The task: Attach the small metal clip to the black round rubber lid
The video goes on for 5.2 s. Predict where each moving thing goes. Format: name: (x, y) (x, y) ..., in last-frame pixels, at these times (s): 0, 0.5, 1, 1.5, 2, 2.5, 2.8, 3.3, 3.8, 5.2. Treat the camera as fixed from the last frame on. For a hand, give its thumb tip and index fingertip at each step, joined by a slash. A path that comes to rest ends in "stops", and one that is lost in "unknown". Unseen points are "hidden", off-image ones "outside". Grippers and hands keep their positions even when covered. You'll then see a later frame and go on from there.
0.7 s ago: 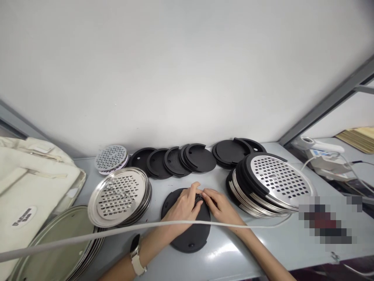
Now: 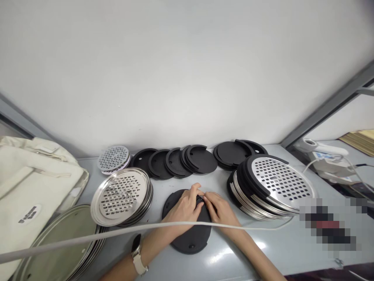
left hand: (199, 204)/(204, 189) (199, 203)/(203, 190) (200, 204)/(203, 190) (200, 205)/(203, 192) (201, 206)/(203, 196) (200, 206)/(202, 196) (202, 206)/(204, 197) (202, 208)/(207, 194) (203, 207)/(208, 202) (204, 206)/(206, 201)
right hand: (205, 198)/(205, 206) (205, 198)/(204, 206) (206, 198)/(207, 208) (206, 200)/(207, 209) (206, 201)/(205, 208) (206, 200)/(202, 205) (207, 202)/(203, 208) (207, 203)/(213, 213) (207, 204)/(213, 213) (210, 204)/(213, 213)

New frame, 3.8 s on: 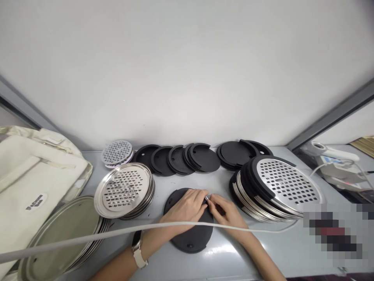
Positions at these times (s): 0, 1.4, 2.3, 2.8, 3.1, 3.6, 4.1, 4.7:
left hand: (205, 205)/(210, 201) (205, 204)/(207, 199) (201, 194)/(208, 197) (202, 197)/(206, 202) (203, 198)/(205, 202) (199, 196)/(207, 198) (190, 206)/(191, 211) (195, 213)/(193, 209)
right hand: (209, 202)/(214, 212) (211, 203)/(214, 212) (208, 202)/(212, 210) (208, 202)/(216, 211) (208, 201)/(217, 212) (209, 202)/(209, 208) (214, 198)/(216, 204) (208, 199)/(211, 208)

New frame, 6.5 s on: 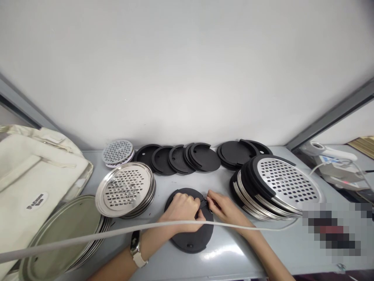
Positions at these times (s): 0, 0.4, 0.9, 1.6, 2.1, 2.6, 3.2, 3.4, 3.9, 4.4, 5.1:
left hand: (198, 212)/(194, 209) (200, 212)/(195, 210) (201, 212)/(196, 210) (201, 211)/(196, 209) (201, 212)/(196, 209) (201, 211)/(195, 209) (203, 208)/(200, 205) (203, 208)/(200, 205) (204, 206)/(203, 199) (205, 207)/(207, 202) (204, 208)/(213, 197)
right hand: (207, 199)/(213, 207) (209, 200)/(210, 207) (211, 201)/(211, 208) (213, 203)/(210, 208) (215, 203)/(210, 208) (214, 204)/(210, 209) (214, 204)/(210, 209) (212, 203)/(211, 209) stops

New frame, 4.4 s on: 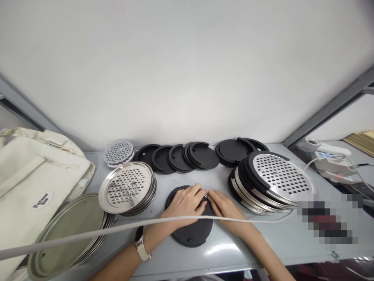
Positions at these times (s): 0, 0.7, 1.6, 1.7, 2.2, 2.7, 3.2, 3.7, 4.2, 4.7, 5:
left hand: (204, 202)/(206, 198) (203, 203)/(212, 193) (203, 203)/(213, 193) (204, 203)/(213, 193) (204, 203)/(212, 193) (204, 203)/(211, 198) (205, 203)/(210, 199) (205, 204)/(208, 202) (205, 204)/(210, 202) (205, 203)/(213, 193) (206, 203)/(210, 198)

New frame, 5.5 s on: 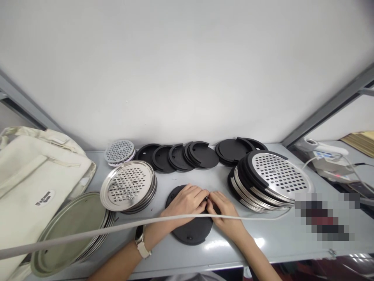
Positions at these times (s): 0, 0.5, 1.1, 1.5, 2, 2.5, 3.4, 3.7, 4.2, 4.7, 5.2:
left hand: (206, 201)/(208, 199) (207, 201)/(207, 200) (208, 202)/(205, 204) (207, 203)/(210, 201) (206, 203)/(211, 196) (208, 203)/(207, 201) (209, 205)/(207, 206) (207, 203)/(209, 199) (204, 204)/(199, 202) (204, 205)/(198, 204) (206, 207)/(213, 199)

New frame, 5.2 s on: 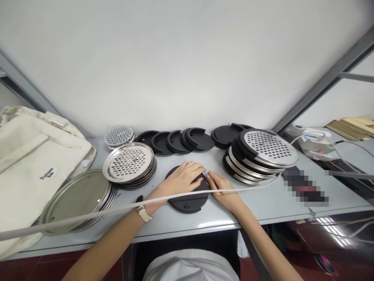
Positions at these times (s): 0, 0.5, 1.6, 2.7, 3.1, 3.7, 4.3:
left hand: (202, 179)/(209, 172) (203, 179)/(206, 175) (202, 178)/(207, 174) (203, 179)/(206, 175) (202, 179)/(206, 176) (202, 180)/(203, 167) (191, 183)/(199, 171)
right hand: (208, 177)/(208, 184) (206, 180)/(210, 186) (207, 180)/(212, 187) (209, 176)/(209, 181) (209, 178)/(206, 176) (208, 179)/(201, 171) (203, 177)/(200, 174)

